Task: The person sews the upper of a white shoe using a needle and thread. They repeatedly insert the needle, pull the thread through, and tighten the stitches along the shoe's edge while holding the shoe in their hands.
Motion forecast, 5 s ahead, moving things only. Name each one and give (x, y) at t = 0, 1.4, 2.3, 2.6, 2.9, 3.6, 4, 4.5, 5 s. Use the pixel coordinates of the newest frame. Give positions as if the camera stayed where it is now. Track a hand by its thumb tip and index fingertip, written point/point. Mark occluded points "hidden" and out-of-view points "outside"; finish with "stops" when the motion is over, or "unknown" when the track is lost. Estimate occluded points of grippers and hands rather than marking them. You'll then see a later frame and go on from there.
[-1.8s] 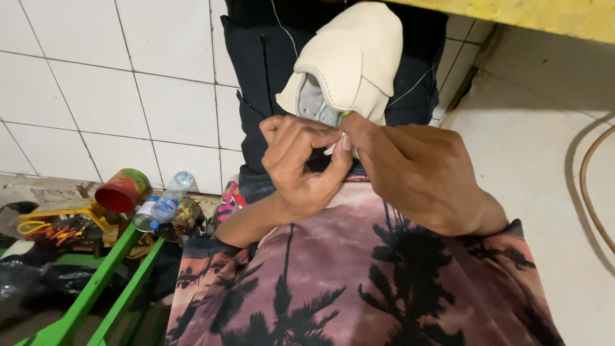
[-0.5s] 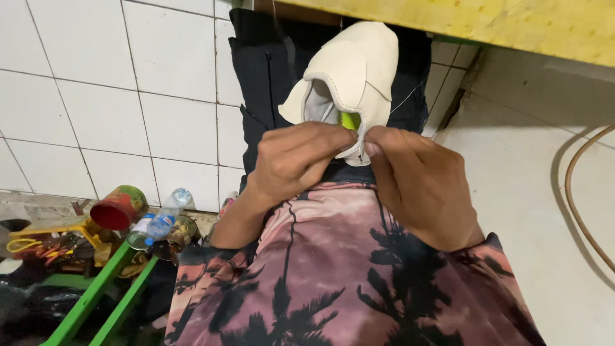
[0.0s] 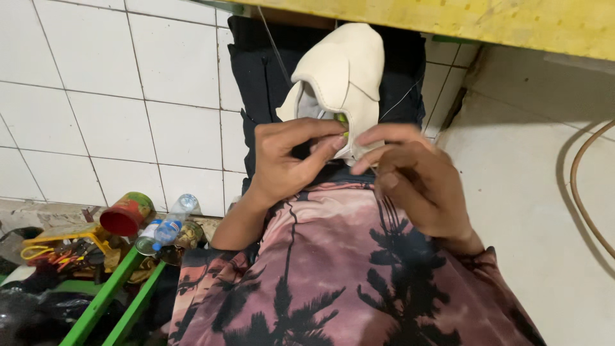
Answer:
sewing needle with thread: (352, 144) (415, 129) (337, 151) (335, 154) (336, 154) (383, 140) (344, 151) (338, 141) (330, 139)
left hand: (343, 136)/(343, 131) (266, 117)/(281, 141) (336, 127)/(329, 135) (332, 132)/(335, 135) (337, 134)/(335, 138) (310, 120)/(304, 131) (344, 154)/(334, 133) (335, 147)/(330, 133) (325, 147)/(325, 134)
right hand: (384, 164)/(373, 171) (437, 132)/(428, 122) (351, 157)/(336, 153) (352, 157)/(340, 154) (351, 154)/(340, 153) (367, 147)/(382, 142) (353, 144)/(359, 141) (345, 135)/(348, 129) (336, 131)/(342, 132)

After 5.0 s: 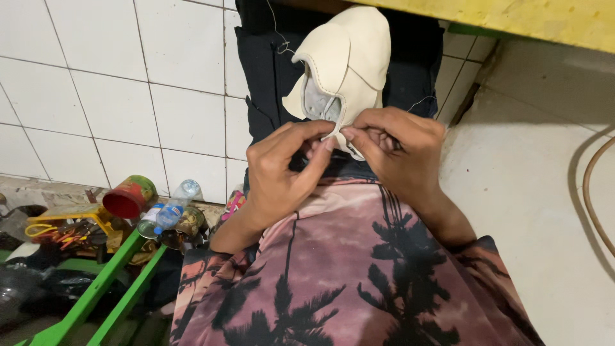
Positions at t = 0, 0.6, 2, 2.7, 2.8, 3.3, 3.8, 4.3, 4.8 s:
sewing needle with thread: (339, 133) (409, 109) (351, 130) (352, 129) (350, 129) (351, 128) (351, 126) (351, 125) (363, 138)
left hand: (333, 141)/(335, 127) (338, 131)/(338, 128) (349, 127)/(345, 127) (347, 129)/(345, 133) (347, 128)/(344, 132) (344, 129)/(338, 140) (343, 127)/(336, 139) (337, 125)/(339, 108) (322, 136)/(327, 144)
right hand: (346, 124)/(352, 126) (426, 92)/(437, 95) (368, 143)/(353, 130) (372, 147)/(363, 129) (373, 143)/(360, 130) (364, 130)/(338, 119) (364, 128)/(344, 126) (372, 139)/(378, 134) (378, 136)/(376, 140)

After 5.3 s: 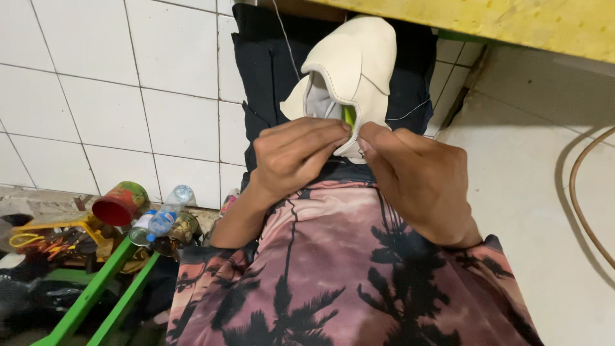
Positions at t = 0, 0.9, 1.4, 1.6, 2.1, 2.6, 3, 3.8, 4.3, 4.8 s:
white leather shoe: (346, 83) (355, 82) (357, 84) (358, 86) (356, 87) (352, 82) (347, 82) stops
sewing needle with thread: (356, 138) (375, 143) (339, 140) (334, 134) (424, 116) (368, 141) (347, 154) (339, 156) (343, 153) hidden
left hand: (339, 135)/(346, 133) (329, 124)/(357, 119) (311, 133)/(321, 158) (312, 131)/(320, 160) (312, 131)/(309, 150) (317, 118)/(323, 135) (338, 122)/(342, 131) (341, 130)/(340, 130) (339, 132)/(339, 134) (315, 130)/(304, 118)
right hand: (367, 142)/(362, 136) (383, 159)/(381, 152) (430, 136)/(420, 112) (466, 120)/(490, 86) (452, 107)/(450, 109) (382, 141)/(381, 129) (360, 159)/(355, 154) (352, 162)/(340, 162) (358, 157)/(345, 159) (461, 123)/(454, 99)

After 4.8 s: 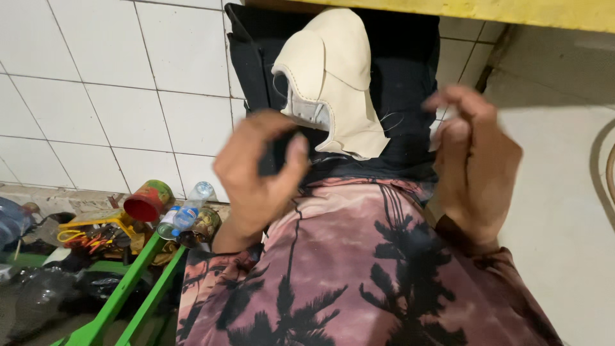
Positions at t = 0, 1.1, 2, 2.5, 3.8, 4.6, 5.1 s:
sewing needle with thread: hidden (346, 151) (339, 142) (339, 141) hidden (342, 149) (354, 141)
left hand: (302, 134)/(291, 122) (332, 137)/(330, 142) (333, 137)/(328, 137) (333, 138)/(328, 139) (333, 137)/(328, 148) (295, 150)/(305, 157) (338, 140)/(344, 135)
right hand: (460, 119)/(455, 92) (363, 162)/(357, 151) (357, 142)/(346, 136) (359, 145)/(345, 137) (345, 139)/(333, 134) (366, 143)/(355, 139) (367, 140)/(363, 142)

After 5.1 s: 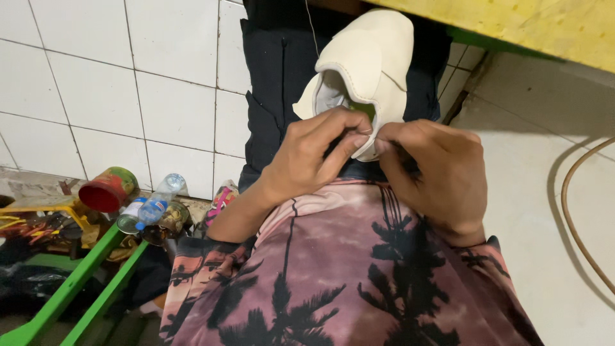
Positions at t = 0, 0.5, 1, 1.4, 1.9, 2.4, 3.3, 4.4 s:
sewing needle with thread: (373, 137) (377, 137) (375, 137) (371, 134) (366, 132) (361, 129) (369, 140) (343, 141)
left hand: (360, 135)/(363, 131) (362, 136)/(367, 131) (361, 134)/(368, 127) (373, 128)/(366, 131) (362, 122)/(355, 123) (351, 123)/(345, 124) (334, 102)/(342, 120) (347, 122)/(347, 124)
right hand: (384, 139)/(381, 140) (387, 137)/(387, 140) (391, 139)/(387, 138) (410, 163)/(399, 170) (373, 171)/(380, 152) (358, 165)/(363, 131) (377, 131)/(377, 128) (353, 143)/(344, 142)

